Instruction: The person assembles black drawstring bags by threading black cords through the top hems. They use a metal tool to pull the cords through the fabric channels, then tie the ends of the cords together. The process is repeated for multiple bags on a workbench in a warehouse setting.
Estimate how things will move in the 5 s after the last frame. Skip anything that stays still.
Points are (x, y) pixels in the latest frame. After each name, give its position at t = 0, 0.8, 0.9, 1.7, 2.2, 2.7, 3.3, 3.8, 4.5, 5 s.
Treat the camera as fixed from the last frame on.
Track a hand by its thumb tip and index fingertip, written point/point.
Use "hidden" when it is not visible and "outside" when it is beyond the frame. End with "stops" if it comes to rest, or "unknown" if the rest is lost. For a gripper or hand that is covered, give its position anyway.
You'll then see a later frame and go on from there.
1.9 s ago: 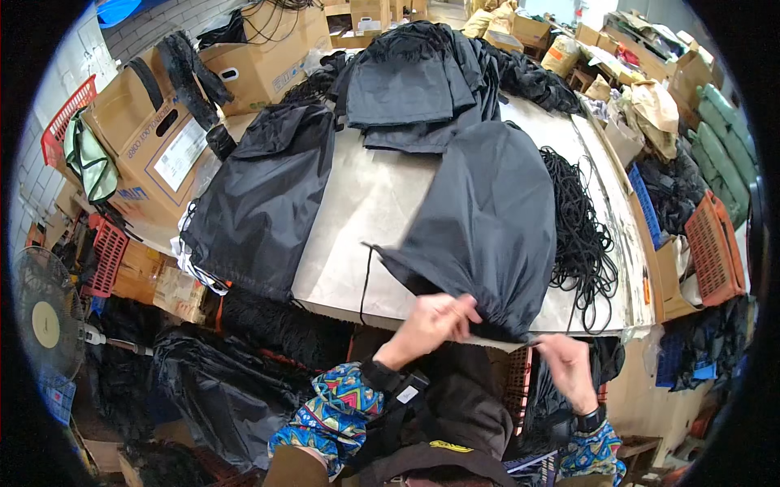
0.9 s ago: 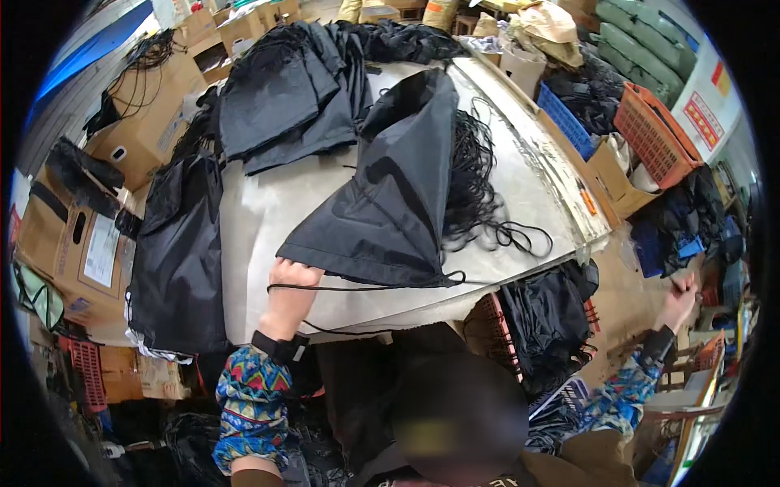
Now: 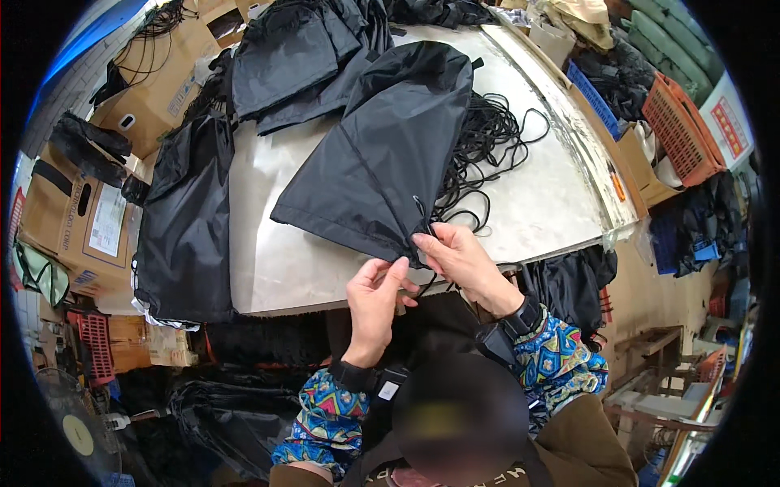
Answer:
black drawstring bag: (384, 158) (381, 157) (380, 158) (390, 161) (410, 162) (411, 175) (436, 191) (440, 197) (458, 196) (460, 225)
metal threading tool: (424, 219) (527, 309) (528, 309) hidden hidden hidden hidden hidden hidden hidden
black cord: (427, 282) (415, 278) (413, 279) (459, 281) (458, 291) (473, 300) (473, 335) (510, 332) hidden hidden
left hand: (402, 259)/(406, 264) (388, 259)/(394, 263) (392, 260)/(396, 265) (405, 256)/(415, 264) (408, 252)/(420, 277) (341, 238)/(363, 254) (367, 262)/(374, 277) (334, 255)/(351, 266) (394, 261)/(410, 256) (370, 296)/(361, 307)
right hand: (416, 236)/(430, 258) (450, 294)/(439, 270) (450, 297)/(438, 273) (483, 296)/(475, 276) (471, 297)/(468, 295) (484, 306)/(483, 298) (481, 332)/(474, 340) (517, 323)/(510, 336) (445, 341)/(435, 350) (485, 281)/(471, 273)

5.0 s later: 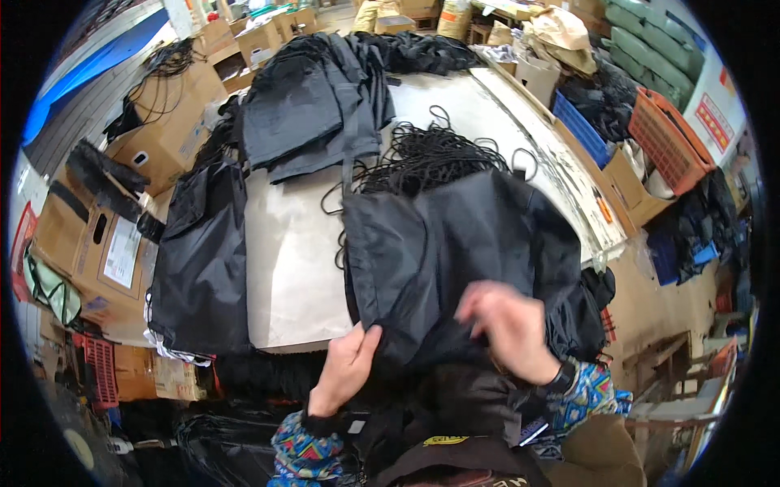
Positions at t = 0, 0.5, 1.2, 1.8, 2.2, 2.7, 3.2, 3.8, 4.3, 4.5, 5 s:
black drawstring bag: (457, 262) (380, 350) (417, 370) (407, 361) (382, 363) (366, 367) (376, 373) (192, 333) (359, 257) (360, 261) (367, 258)
metal threading tool: hidden hidden hidden (579, 254) (548, 255) (503, 256) (451, 257) (484, 200) (444, 325) (427, 330) (463, 290)
pile of black cords: (433, 161) (433, 161) (433, 161) (433, 161) (433, 161) (474, 184) (457, 187) stops
left hand: (380, 328)/(372, 339) (296, 363)/(278, 368) (373, 334)/(377, 310) (346, 317)/(346, 306) (318, 349)/(320, 336) (274, 369)/(278, 358) (321, 389)/(321, 374) (133, 388)/(141, 371) (370, 302)/(399, 281) (368, 311)/(397, 290) (314, 325)/(314, 316)
right hand: (480, 308)/(468, 302) (651, 155)/(629, 152) (616, 217)/(614, 185) (601, 278)/(589, 261) (505, 270)/(499, 245) (558, 158)/(557, 143) (484, 262)/(477, 256) (502, 212)/(498, 214) (450, 336)/(446, 293) (445, 344)/(432, 309) (475, 304)/(475, 284)

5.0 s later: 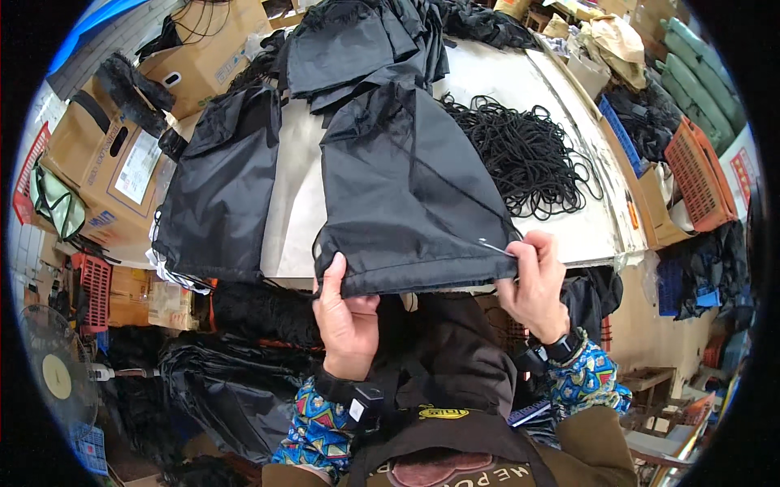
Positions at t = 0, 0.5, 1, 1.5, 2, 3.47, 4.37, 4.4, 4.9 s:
black drawstring bag: (408, 195) (354, 209) (143, 266) (86, 282) (149, 247) (237, 164) stops
metal threading tool: (497, 250) (431, 275) hidden hidden hidden hidden (405, 251) (397, 248) hidden
knotted black cord: hidden hidden (377, 201) (377, 201) (377, 201) (377, 201) (386, 214) (389, 215) (388, 226)
left hand: (337, 257)/(337, 249) (303, 269)/(296, 256) (69, 366)/(62, 353) (31, 318)/(28, 294) (82, 288)/(81, 262) (237, 143)/(240, 129) (382, 261)/(378, 258) (389, 266)/(387, 263) (365, 262)/(359, 254)
right hand: (505, 267)/(511, 245) (442, 289)/(437, 263) (505, 191)/(506, 170) (519, 196)/(521, 173) (498, 197)/(498, 176) (549, 236)/(541, 219) (429, 251)/(418, 229) (420, 252)/(407, 229) (408, 258)/(402, 257)

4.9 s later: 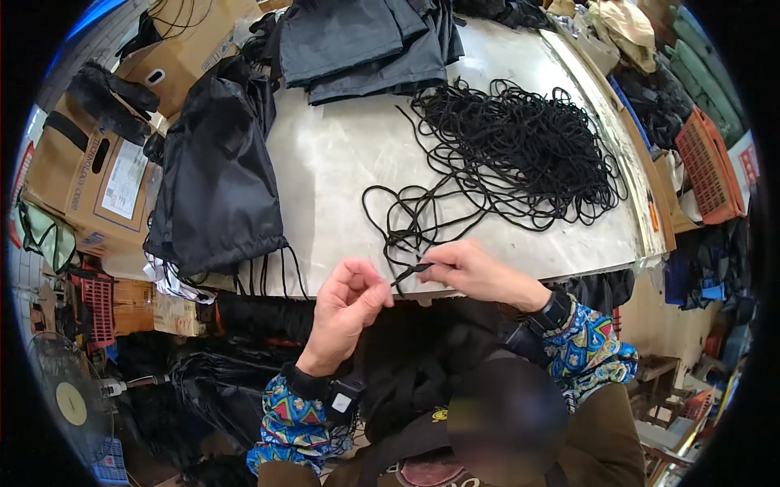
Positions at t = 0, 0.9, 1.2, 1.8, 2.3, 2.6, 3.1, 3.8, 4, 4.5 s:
metal threading tool: hidden hidden (487, 270) (551, 239) (567, 245) (550, 244) (538, 236) (521, 226) (531, 224) hidden
knotted black cord: (405, 237) (430, 227) (428, 227) (453, 239) (450, 241) (439, 236) (395, 253) (455, 242) (444, 249) (441, 257)
left hand: (383, 286)/(376, 277) (448, 264)/(448, 255) (477, 277)/(486, 257) (415, 246)/(428, 244) (414, 257)/(433, 259) (467, 282)/(468, 289) (356, 247)/(382, 268) (451, 245)/(455, 244) (402, 253)/(413, 253) (365, 253)/(371, 247)
right hand: (428, 273)/(420, 270) (502, 259)/(500, 245) (504, 277)/(505, 262) (516, 252)/(518, 247) (516, 237)/(510, 234) (500, 240)/(483, 239) (444, 258)/(436, 238) (485, 251)/(476, 267) (496, 247)/(491, 269) (497, 287)/(482, 283)

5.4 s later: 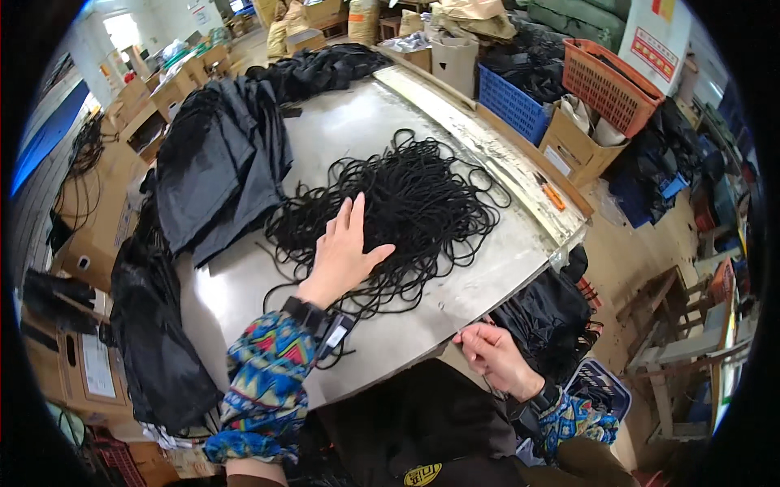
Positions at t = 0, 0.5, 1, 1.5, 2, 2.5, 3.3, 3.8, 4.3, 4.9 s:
metal threading tool: hidden (457, 322) (450, 342) (456, 349) (449, 354) (448, 345) (447, 360) (439, 365) stops
pile of black cords: (396, 213) (375, 158) (359, 182) (375, 179) (385, 186) (377, 207) (392, 186) (390, 181) (388, 192) (364, 200)
left hand: (382, 247)/(360, 201) (309, 19)/(325, 13) outside (390, 213)/(389, 208) (346, 58)/(342, 69) (262, 255)/(274, 260) (429, 191)/(433, 194) (394, 227)/(404, 219) (391, 131)/(400, 134) (343, 278)/(331, 239)
right hand: (469, 335)/(458, 342) (472, 334)/(462, 341) (470, 352)/(459, 359) (474, 357)/(464, 364) (467, 364)/(457, 371) (466, 362)/(458, 363) (469, 375)/(458, 376) (459, 378)/(449, 380) (464, 376)/(454, 380) (460, 381)/(451, 384)

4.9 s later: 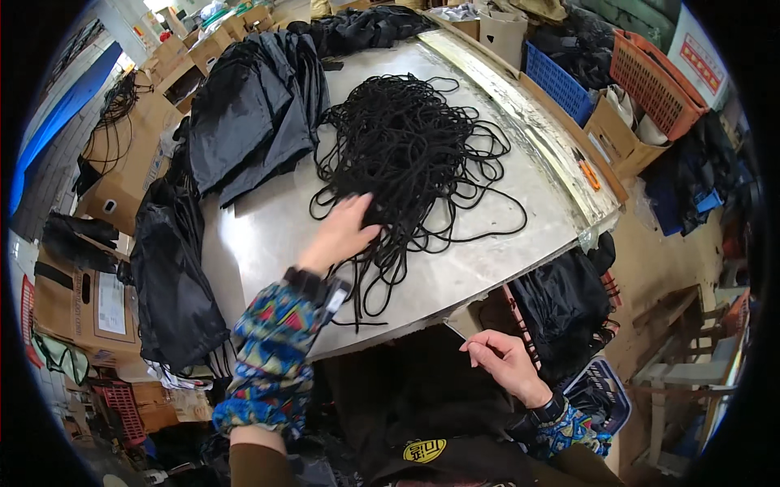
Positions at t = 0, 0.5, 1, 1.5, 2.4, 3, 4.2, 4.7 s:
metal threading tool: (455, 330) (465, 325) (477, 314) (416, 340) (384, 372) (386, 381) (430, 311) (399, 290)
pile of black cords: (402, 152) (433, 144) stops
black cord: hidden (368, 250) (340, 322) (436, 323) (425, 331) (429, 331) (469, 265) (471, 284)
black drawstring bag: (229, 122) (229, 122) (229, 122) (229, 122) (229, 122) (229, 122) (307, 192) (357, 217)
left hand: (372, 226)/(365, 186) (416, 266)/(409, 251) (241, 354)/(245, 357) (349, 362)/(355, 361) (362, 370)/(367, 361) (356, 361)/(364, 354) (341, 271)/(351, 265) (359, 339)/(348, 337)
right hand: (472, 347)/(463, 349) (481, 340)/(471, 343) (485, 336)/(473, 327) (445, 356)/(436, 346) (407, 384)/(397, 393) (410, 391)/(404, 393) (453, 320)/(440, 316) (422, 306)/(413, 303)

